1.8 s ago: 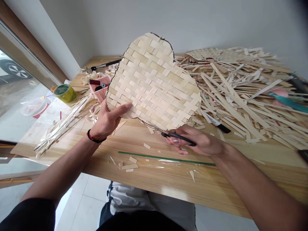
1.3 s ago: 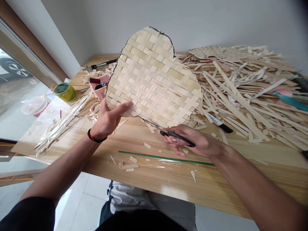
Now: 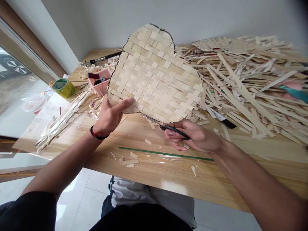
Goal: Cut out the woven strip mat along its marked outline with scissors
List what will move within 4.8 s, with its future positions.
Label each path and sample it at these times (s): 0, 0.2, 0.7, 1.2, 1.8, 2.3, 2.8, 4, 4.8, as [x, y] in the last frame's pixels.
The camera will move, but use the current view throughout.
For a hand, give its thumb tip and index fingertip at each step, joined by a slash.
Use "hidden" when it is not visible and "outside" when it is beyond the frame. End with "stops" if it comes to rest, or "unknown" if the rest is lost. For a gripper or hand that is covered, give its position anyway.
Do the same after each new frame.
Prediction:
woven strip mat with black outline: [154, 78] [157, 80] [156, 80] [157, 80] [158, 80] [158, 83] [157, 85] [143, 95] [151, 104]
black-handled scissors: [166, 128] [166, 128] [164, 128] [164, 128] [162, 127] [161, 126] [161, 126] [189, 104] [193, 104]
left hand: [133, 99]/[130, 86] [136, 100]/[132, 84] [137, 100]/[133, 80] [139, 101]/[134, 80] [139, 102]/[137, 82] [139, 102]/[137, 85] [138, 103]/[137, 91] [124, 88]/[128, 91] [129, 92]/[130, 102]
right hand: [164, 131]/[171, 138] [165, 130]/[172, 138] [163, 130]/[169, 138] [161, 133]/[170, 139] [159, 133]/[166, 138] [161, 126]/[165, 137] [160, 125]/[160, 135] [185, 107]/[194, 108] [191, 106]/[188, 105]

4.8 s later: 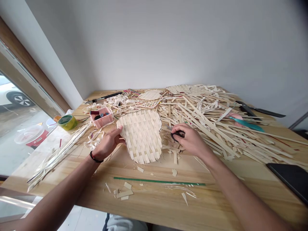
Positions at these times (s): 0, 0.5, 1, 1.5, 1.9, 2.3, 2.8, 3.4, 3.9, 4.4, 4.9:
woven strip mat with black outline: [141, 135] [139, 128] [146, 136] [147, 132] [146, 131] [147, 131] [147, 131] [143, 128] stops
black-handled scissors: [175, 133] [173, 134] [169, 134] [170, 135] [170, 134] [171, 134] [171, 134] [176, 129] [172, 132] stops
left hand: [124, 126]/[125, 134] [126, 128]/[128, 129] [132, 139]/[134, 131] [133, 138]/[133, 130] [131, 135]/[129, 132] [132, 135]/[128, 134] [132, 134]/[125, 137] [128, 131]/[123, 134] [127, 130]/[122, 133] stops
right hand: [174, 135]/[172, 134] [171, 135]/[171, 134] [161, 133]/[165, 127] [161, 134]/[167, 127] [161, 133]/[167, 127] [163, 131]/[170, 127] [163, 132]/[168, 126] [168, 127]/[171, 127] [164, 132]/[166, 131] [164, 134]/[166, 131] [161, 136]/[165, 132]

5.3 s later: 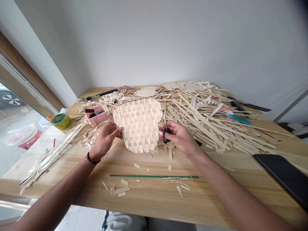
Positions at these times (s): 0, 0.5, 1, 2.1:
woven strip mat with black outline: [139, 124] [138, 124] [137, 123] [142, 114]
left hand: [124, 127]/[119, 130] [123, 127]/[118, 129] [122, 126]/[118, 128] [133, 141]/[129, 142]
right hand: [156, 133]/[161, 129] [157, 132]/[162, 129] [154, 136]/[160, 130] [159, 131]/[167, 128]

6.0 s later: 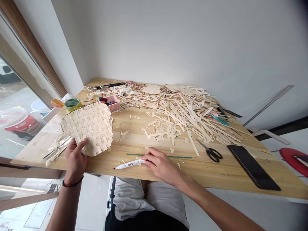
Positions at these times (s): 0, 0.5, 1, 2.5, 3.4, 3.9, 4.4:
woven strip mat with black outline: [90, 128] [89, 128] hidden [119, 134] stops
white marker pen: [130, 164] [129, 163] [149, 137] [143, 154] [156, 167] stops
right hand: [144, 160]/[139, 161] [144, 159]/[139, 160] [154, 147]/[152, 145] [173, 167]/[167, 153] [175, 169]/[173, 163] [170, 170]/[172, 168] [166, 166]/[162, 164]

